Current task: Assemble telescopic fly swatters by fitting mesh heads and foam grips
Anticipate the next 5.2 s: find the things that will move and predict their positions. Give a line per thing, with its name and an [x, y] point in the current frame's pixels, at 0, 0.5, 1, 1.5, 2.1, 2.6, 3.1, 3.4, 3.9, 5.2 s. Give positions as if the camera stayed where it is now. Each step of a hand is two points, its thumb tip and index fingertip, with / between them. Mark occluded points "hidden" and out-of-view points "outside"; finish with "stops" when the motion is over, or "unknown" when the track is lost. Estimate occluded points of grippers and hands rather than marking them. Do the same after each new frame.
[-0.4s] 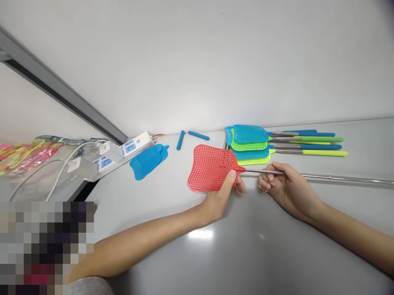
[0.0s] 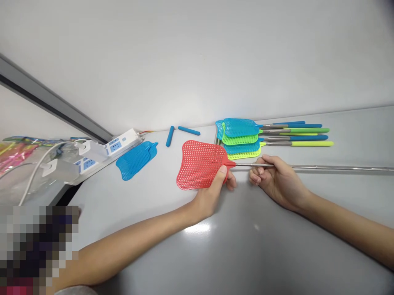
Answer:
red telescopic fly swatter: [227, 163] [228, 164] [231, 167] [232, 167] [235, 167] [237, 167] [236, 167] [235, 166] [233, 164] [220, 153]
left hand: [223, 166]/[237, 188] [229, 171]/[236, 197] [236, 175]/[239, 200] [237, 176]/[242, 201] [240, 174]/[248, 200] [241, 174]/[247, 200] [241, 175]/[251, 201] [239, 173]/[250, 198] [238, 171]/[247, 196] [220, 156]/[232, 174]
right hand: [263, 156]/[267, 170] [265, 156]/[281, 183] [262, 158]/[274, 185] [263, 157]/[269, 185] [260, 157]/[268, 184] [259, 158]/[269, 183] [258, 157]/[265, 183] [259, 156]/[265, 182] [258, 154]/[263, 178] [257, 153]/[256, 164]

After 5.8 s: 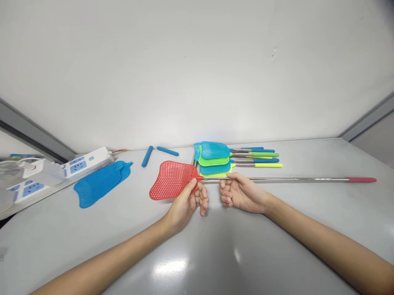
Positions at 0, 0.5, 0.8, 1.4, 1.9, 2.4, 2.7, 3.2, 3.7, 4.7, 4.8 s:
red telescopic fly swatter: [196, 175] [196, 176] [195, 175] [195, 175] [194, 177] [195, 177] [195, 176] [195, 176] [186, 173] [188, 177] [189, 178]
left hand: [196, 179]/[205, 197] [195, 179]/[205, 196] [195, 180]/[205, 196] [196, 179]/[205, 196] [195, 179]/[204, 197] [195, 179]/[204, 196] [195, 180]/[204, 197] [195, 180]/[204, 197] [185, 177]/[192, 192] [191, 182]/[197, 206] [191, 183]/[196, 206]
right hand: [227, 176]/[226, 187] [227, 175]/[225, 186] [227, 175]/[224, 186] [227, 175]/[224, 186] [226, 175]/[224, 187] [226, 175]/[224, 187] [226, 174]/[225, 186] [226, 174]/[225, 186] [248, 154]/[254, 168] [255, 159]/[258, 178] [252, 159]/[256, 178]

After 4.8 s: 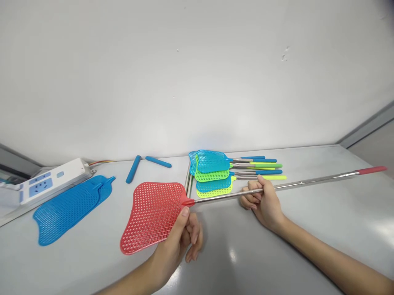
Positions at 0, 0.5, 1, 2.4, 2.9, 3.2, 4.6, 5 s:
red telescopic fly swatter: [185, 202] [184, 200] [184, 202] [185, 202] [182, 202] [182, 203] [176, 194] [176, 195]
left hand: [186, 209]/[194, 241] [187, 206]/[194, 239] [187, 210]/[191, 242] [187, 209]/[190, 245] [185, 209]/[189, 246] [183, 208]/[202, 228] [189, 188]/[202, 191] [186, 184]/[201, 192]
right hand: [257, 175]/[263, 198] [256, 175]/[260, 199] [255, 177]/[256, 204] [241, 181]/[238, 209] [234, 179]/[227, 209] [233, 181]/[223, 210] [233, 178]/[239, 196] [247, 174]/[247, 191]

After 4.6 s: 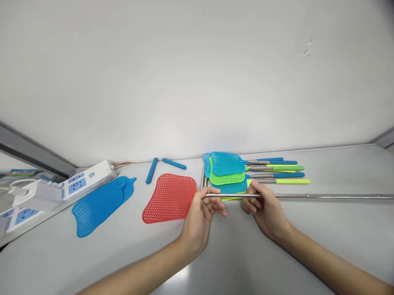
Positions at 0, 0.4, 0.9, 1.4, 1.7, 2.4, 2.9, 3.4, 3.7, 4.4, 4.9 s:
red telescopic fly swatter: [193, 195] [193, 196] [193, 200] [181, 209] [176, 217] [170, 231] [173, 232] [175, 239] [174, 241] [173, 239] [173, 237]
left hand: [206, 190]/[219, 193] [202, 186]/[218, 194] [205, 188]/[221, 200] [211, 196]/[226, 214] [222, 200]/[237, 227] [225, 213]/[236, 257] [230, 215]/[233, 269] [235, 221]/[240, 278] [235, 225]/[229, 280] [233, 216]/[235, 266] [236, 220]/[238, 267]
right hand: [251, 181]/[257, 200] [266, 177]/[267, 194] [260, 177]/[261, 194] [252, 187]/[251, 209] [248, 190]/[247, 216] [247, 207]/[256, 250] [246, 211]/[252, 262] [243, 214]/[256, 266] [240, 218]/[256, 266] [234, 221]/[252, 252] [235, 226]/[246, 247]

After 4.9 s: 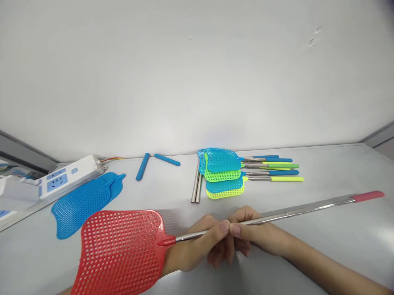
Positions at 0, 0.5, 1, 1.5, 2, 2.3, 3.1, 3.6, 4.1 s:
red telescopic fly swatter: [163, 240] [162, 241] [165, 243] [167, 241] [167, 245] [168, 244] [187, 209] [179, 200] [182, 203]
left hand: [231, 221]/[231, 269] [232, 224]/[235, 271] [228, 223]/[238, 270] [230, 224]/[238, 267] [230, 223]/[239, 269] [230, 222]/[239, 266] [196, 204]/[218, 235] [184, 189]/[206, 209] [196, 190]/[198, 212]
right hand: [230, 227]/[240, 248] [229, 226]/[241, 243] [231, 224]/[243, 245] [231, 223]/[245, 248] [232, 224]/[244, 248] [232, 221]/[246, 246] [245, 205]/[263, 226] [238, 207]/[254, 234] [240, 205]/[244, 246]

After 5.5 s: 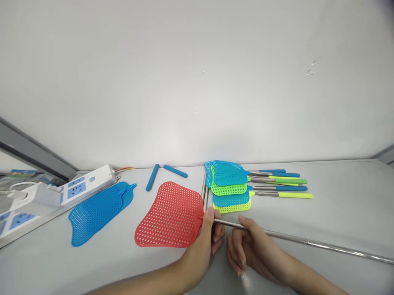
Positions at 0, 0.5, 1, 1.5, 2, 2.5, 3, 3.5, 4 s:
red telescopic fly swatter: [199, 216] [199, 213] [195, 213] [196, 215] [202, 219] [200, 204] [201, 211] [203, 211] [205, 226]
left hand: [213, 207]/[218, 234] [210, 206]/[219, 229] [202, 204]/[215, 225] [205, 205]/[221, 229] [218, 212]/[230, 237] unknown
right hand: [245, 209]/[246, 260] [241, 205]/[249, 232] [260, 188]/[271, 211] [260, 189]/[269, 212] [267, 189]/[274, 213] stops

